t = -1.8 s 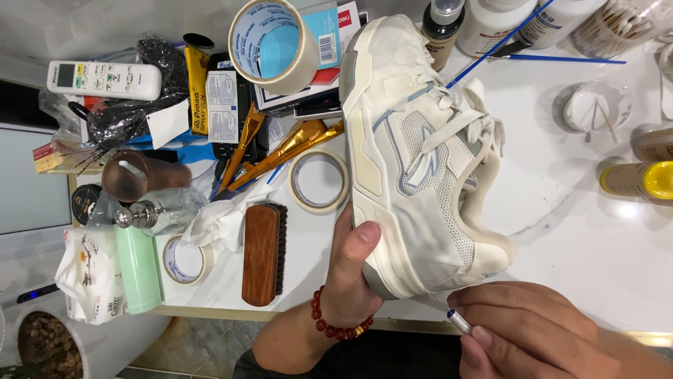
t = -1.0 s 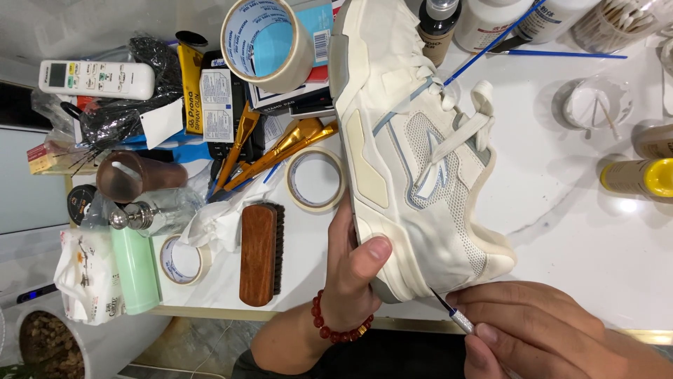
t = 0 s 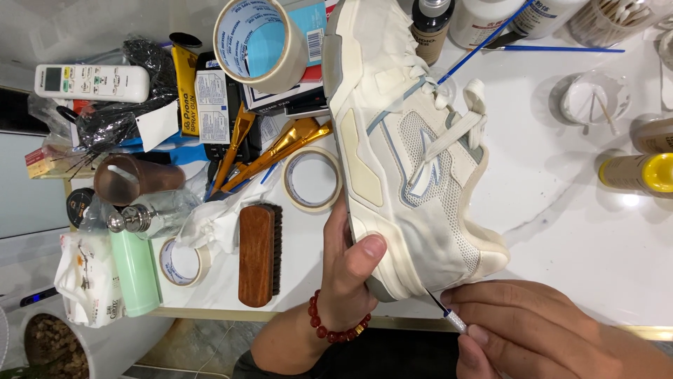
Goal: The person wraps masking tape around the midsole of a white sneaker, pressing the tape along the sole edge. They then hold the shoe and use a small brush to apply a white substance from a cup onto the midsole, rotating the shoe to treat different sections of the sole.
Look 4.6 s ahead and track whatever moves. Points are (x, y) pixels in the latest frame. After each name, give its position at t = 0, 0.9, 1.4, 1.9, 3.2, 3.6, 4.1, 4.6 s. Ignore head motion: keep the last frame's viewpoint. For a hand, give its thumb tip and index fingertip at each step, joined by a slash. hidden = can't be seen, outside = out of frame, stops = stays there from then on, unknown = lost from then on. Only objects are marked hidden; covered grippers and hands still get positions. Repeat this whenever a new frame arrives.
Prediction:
white sneaker: (412, 160) (413, 162) (408, 165) (406, 168) (399, 170) (394, 175) (457, 255) (444, 334)
silver craft knife: (456, 321) (448, 328) (447, 328) (446, 329) (443, 331) (558, 352) outside outside
left hand: (375, 240)/(386, 168) (360, 232)/(391, 170) (355, 228)/(388, 167) (340, 224)/(389, 169) (322, 216)/(388, 181) (317, 218)/(385, 174) (303, 363)/(386, 179) outside/(355, 288)
right hand: (458, 327)/(474, 331) (446, 326)/(467, 333) (448, 329)/(467, 332) (441, 327)/(459, 329) (440, 331)/(455, 326) (560, 378)/(543, 333) (533, 319)/(636, 301) outside

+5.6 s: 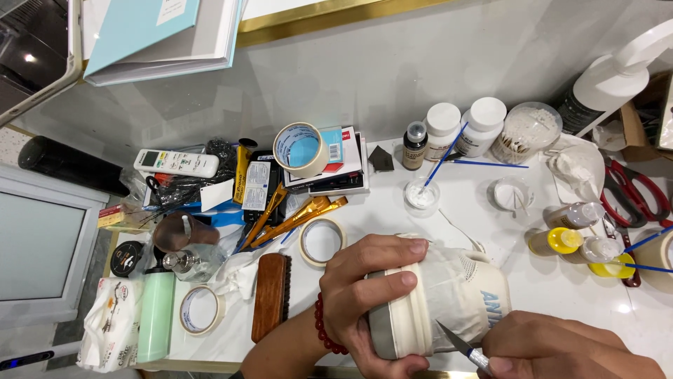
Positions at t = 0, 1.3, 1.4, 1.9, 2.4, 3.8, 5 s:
white sneaker: (442, 301) (445, 299) (447, 300) (447, 293) (438, 278) (417, 263) (404, 247)
silver craft knife: (480, 360) (466, 366) (466, 366) (466, 365) (454, 351) (432, 331) (421, 312)
left hand: (424, 364)/(410, 278) (430, 363)/(415, 276) (430, 363)/(415, 276) (429, 353)/(413, 270) (420, 330)/(399, 250) (399, 307)/(376, 235) (382, 278)/(367, 216)
right hand: (493, 370)/(508, 361) outside/(483, 365) outside/(485, 366) outside/(482, 368) (451, 357)/(467, 356) (429, 341)/(438, 333) (417, 325)/(428, 312)

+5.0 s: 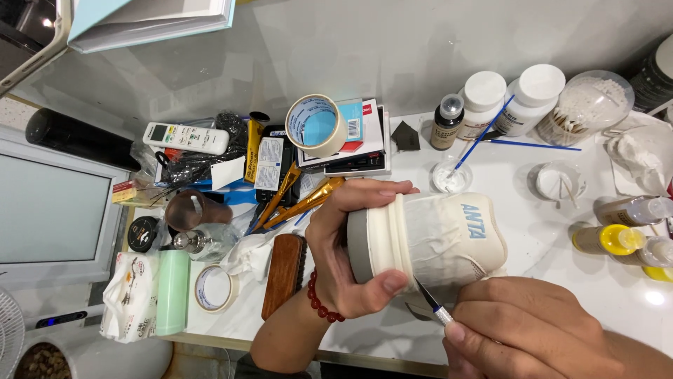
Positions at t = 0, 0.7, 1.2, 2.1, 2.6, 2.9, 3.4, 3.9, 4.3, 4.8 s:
white sneaker: (429, 242) (426, 243) (427, 246) (428, 251) (432, 252) (432, 251) (429, 253) (426, 255) (424, 256) (419, 254)
left hand: (401, 276)/(387, 203) (397, 269)/(380, 198) (400, 278)/(386, 203) (404, 274)/(386, 201) (405, 274)/(389, 204) (401, 276)/(388, 206) (395, 269)/(388, 203) (391, 266)/(388, 198) (386, 260)/(388, 198) (380, 254)/(384, 195)
right hand: (439, 330)/(454, 320) (448, 340)/(446, 315) (444, 330)/(453, 316) (450, 350)/(448, 326) (448, 352)/(447, 332) (446, 342)/(457, 323) (446, 347)/(454, 328) (445, 347)/(451, 335) (440, 343)/(451, 336) (434, 344)/(442, 336)

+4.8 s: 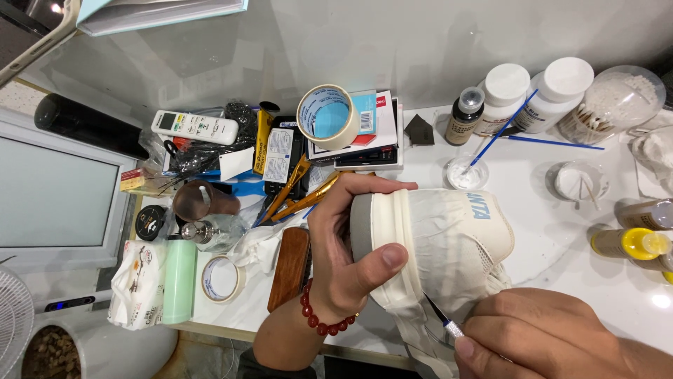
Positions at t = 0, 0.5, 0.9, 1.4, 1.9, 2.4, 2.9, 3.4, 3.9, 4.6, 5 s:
white sneaker: (433, 253) (435, 255) (436, 253) (430, 251) (426, 242) (423, 238) (422, 234) (420, 232) stops
left hand: (394, 251)/(397, 190) (394, 254)/(396, 192) (402, 249)/(398, 192) (392, 240)/(388, 184) (371, 239)/(370, 180) (362, 239)/(357, 180) (362, 243)/(352, 180) (363, 250)/(347, 184) (355, 248)/(343, 184) stops
right hand: (445, 345)/(455, 338) (456, 354)/(460, 340) (455, 349)/(456, 335) (447, 337)/(457, 337) (441, 345)/(446, 332) (453, 332)/(465, 324) (453, 331)/(457, 323) (449, 320)/(460, 329) (442, 324)/(450, 328) (443, 323)/(452, 325) (441, 315)/(457, 327)

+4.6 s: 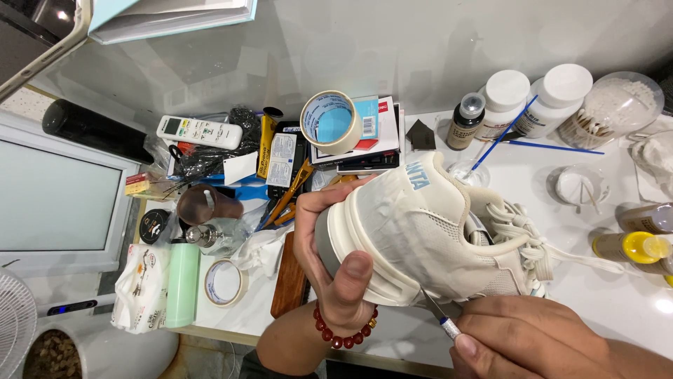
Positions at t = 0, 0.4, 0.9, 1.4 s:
white sneaker: (423, 237) (421, 237) (422, 243) (432, 264)
silver craft knife: (451, 330) (447, 330) (448, 334) outside
left hand: (361, 254)/(346, 192) (358, 255)/(344, 191) (358, 258)/(347, 195) (403, 269)/(370, 200)
right hand: (447, 329)/(456, 331) (444, 322)/(461, 333) (444, 337)/(462, 331) (618, 361)/(597, 309)

